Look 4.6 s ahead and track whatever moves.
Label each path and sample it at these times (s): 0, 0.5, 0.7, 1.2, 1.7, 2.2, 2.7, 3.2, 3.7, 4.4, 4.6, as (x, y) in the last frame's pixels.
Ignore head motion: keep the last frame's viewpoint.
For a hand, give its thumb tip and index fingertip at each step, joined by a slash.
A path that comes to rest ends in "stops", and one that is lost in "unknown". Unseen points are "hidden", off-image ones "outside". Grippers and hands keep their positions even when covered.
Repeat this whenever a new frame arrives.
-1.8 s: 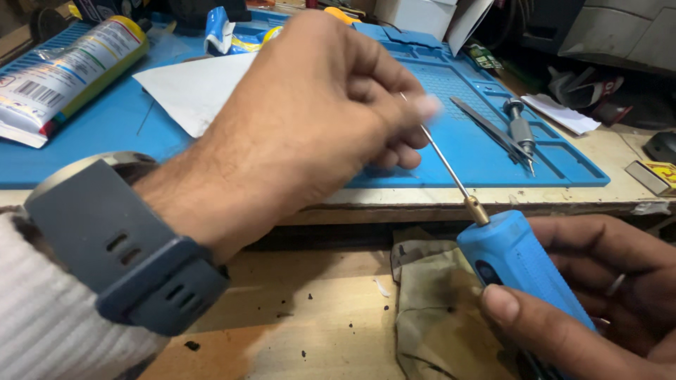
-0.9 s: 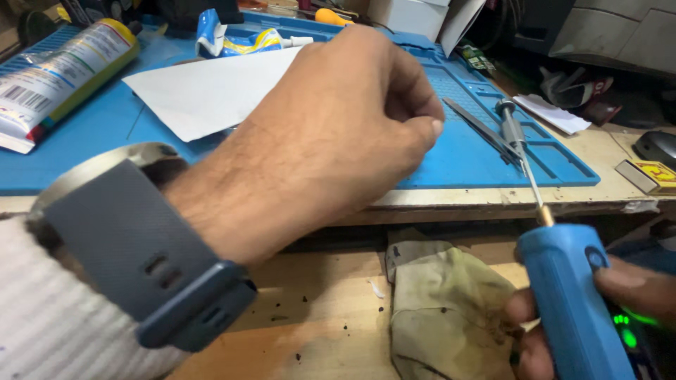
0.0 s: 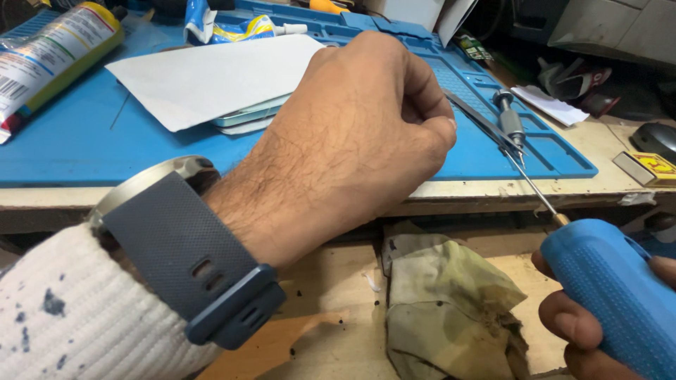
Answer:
blue electric rotary tool with thin metal rod: (613, 285) (603, 283) (600, 273) (598, 296) (545, 281) (543, 297) (553, 299) (544, 295) (544, 287) (559, 293) (565, 286)
left hand: (424, 123)/(423, 128) (422, 127)/(426, 128) (409, 136)/(413, 132) (477, 143)/(462, 114) (388, 131)/(396, 120) (388, 107)/(393, 72) (398, 127)/(386, 79) (384, 109)/(372, 89) (400, 126)/(382, 75) (389, 110)/(382, 54) (395, 106)/(383, 54)
right hand: (648, 267)/(548, 255) (646, 259)/(535, 254) (643, 255)/(532, 251) (651, 254)/(537, 246) (610, 229)/(508, 231) (616, 235)/(515, 239) (612, 237)/(513, 242) (609, 233)/(510, 239) (611, 230)/(511, 236) (613, 226)/(513, 233) (615, 225)/(514, 233)

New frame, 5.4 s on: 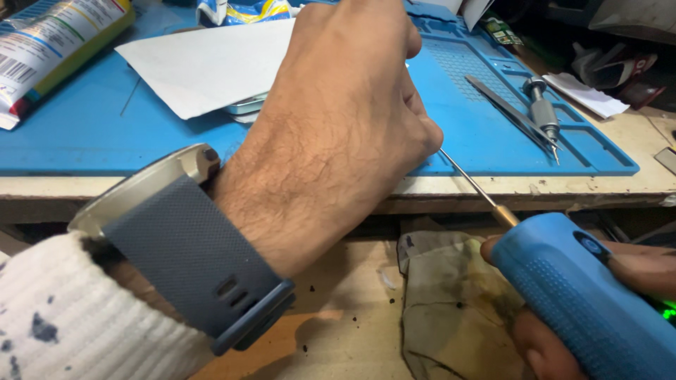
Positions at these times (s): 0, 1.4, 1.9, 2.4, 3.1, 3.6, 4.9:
blue electric rotary tool with thin metal rod: (568, 283) (557, 285) (558, 282) (556, 282) (552, 286) (543, 291) (555, 290)
left hand: (422, 108)/(403, 56) (396, 103)/(387, 71) (403, 103)/(392, 69) (396, 101)/(393, 51) (396, 111)/(394, 50) (391, 107)/(388, 50) (356, 44)/(376, 20)
right hand: (636, 226)/(529, 231) (633, 221)/(528, 227) (633, 220)/(528, 227) (635, 220)/(528, 227) (628, 219)/(526, 228) (626, 218)/(524, 227) (630, 213)/(526, 224)

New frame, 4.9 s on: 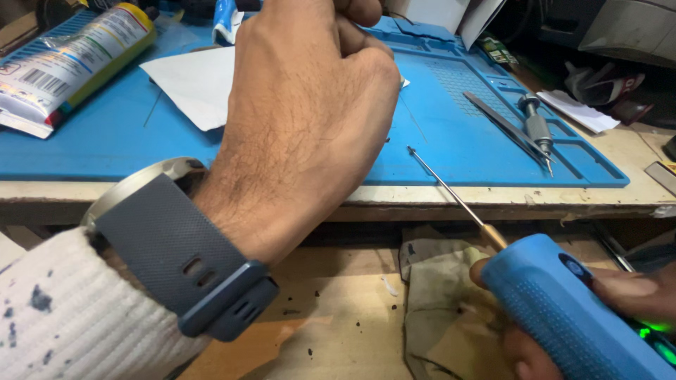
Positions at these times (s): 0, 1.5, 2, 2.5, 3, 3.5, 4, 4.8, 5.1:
blue electric rotary tool with thin metal rod: (556, 302) (579, 304) (589, 292) (584, 278) (579, 287) (595, 283) (598, 282) (575, 278) (590, 284)
left hand: (360, 61)/(379, 39) (366, 84)/(375, 50) (366, 87)/(375, 53) (368, 86)/(377, 52) (367, 84)/(378, 61) (367, 82)/(375, 48) (370, 85)/(375, 53) (371, 84)/(377, 54) (372, 84)/(378, 58)
right hand: (627, 226)/(526, 236) (624, 224)/(527, 236) (624, 221)/(527, 234) (623, 219)/(526, 233) (623, 217)/(526, 231) (624, 210)/(529, 227) (625, 205)/(530, 224) (625, 197)/(530, 217) (623, 192)/(528, 214)

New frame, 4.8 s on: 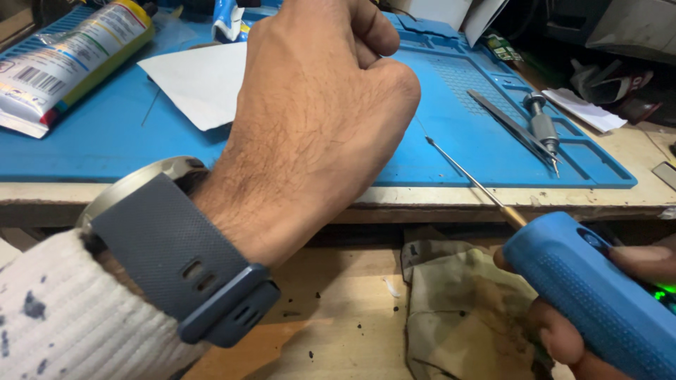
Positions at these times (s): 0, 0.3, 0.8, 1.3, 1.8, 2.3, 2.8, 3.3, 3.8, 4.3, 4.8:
blue electric rotary tool with thin metal rod: (578, 278) (593, 285) (585, 272) (616, 210) (602, 206) (593, 209) (603, 210) stops
left hand: (373, 81)/(380, 51) (374, 82)/(380, 55) (373, 82)/(378, 50) (432, 118)/(424, 92) (431, 133)/(421, 120) (428, 130)/(414, 116) (426, 130)/(417, 114) (421, 133)/(413, 117) (420, 134)/(418, 126) stops
right hand: (630, 197)/(532, 217) (628, 192)/(531, 214) (632, 179)/(536, 205) (627, 170)/(534, 220) (599, 171)/(546, 247) (601, 160)/(551, 238) (612, 163)/(570, 251) (612, 166)/(572, 247) stops

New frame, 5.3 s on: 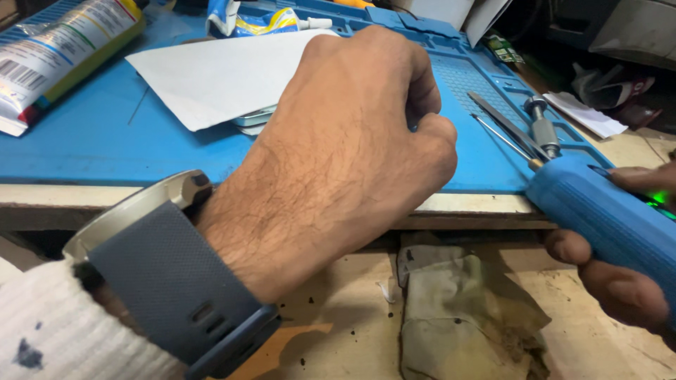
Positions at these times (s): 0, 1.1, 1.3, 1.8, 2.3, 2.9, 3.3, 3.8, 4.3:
blue electric rotary tool with thin metal rod: (601, 213) (616, 195) (609, 197) (605, 202) (600, 198) (596, 201) (595, 220) (597, 227) (603, 246)
left hand: (421, 131)/(415, 122) (423, 131)/(418, 126) (420, 136)/(415, 126) (420, 136)/(412, 132) (413, 138)/(411, 131) (421, 138)/(416, 120) (419, 160)/(418, 130) (415, 164)/(405, 145) (411, 172)/(405, 151)
right hand: (608, 172)/(570, 250) (624, 169)/(567, 231) (615, 163)/(576, 241) (617, 160)/(570, 233) (604, 157)/(573, 236) (603, 159)/(569, 237) (597, 181)/(552, 255) (590, 190)/(544, 263) (588, 191)/(542, 259)

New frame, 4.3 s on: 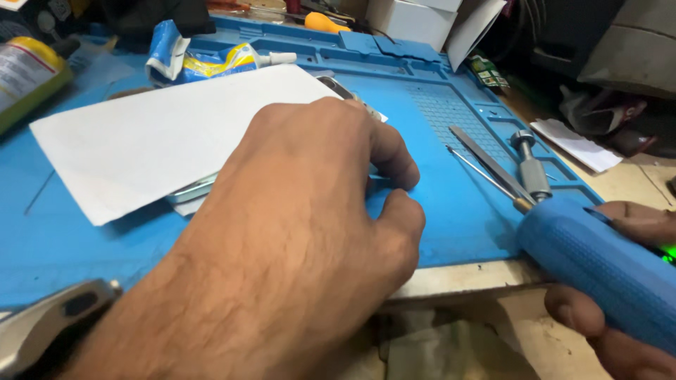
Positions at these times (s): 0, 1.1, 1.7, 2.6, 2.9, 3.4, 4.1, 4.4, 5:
blue electric rotary tool with thin metal rod: (600, 266) (615, 278) (615, 278) (598, 262) (604, 262) (603, 263) (599, 261) (604, 262) (622, 273)
left hand: (395, 205)/(390, 178) (381, 219)/(373, 193) (385, 210)/(375, 188) (390, 209)/(379, 187) (389, 211)/(378, 190) (393, 210)/(383, 192) (389, 210)/(375, 190) stops
right hand: (581, 208)/(538, 279) (580, 216)/(535, 279) (588, 219)/(538, 280) (592, 221)/(538, 276) (586, 220)/(533, 275) (590, 220)/(533, 270) (591, 220)/(531, 266) (592, 219)/(531, 263) (600, 226)/(536, 266)

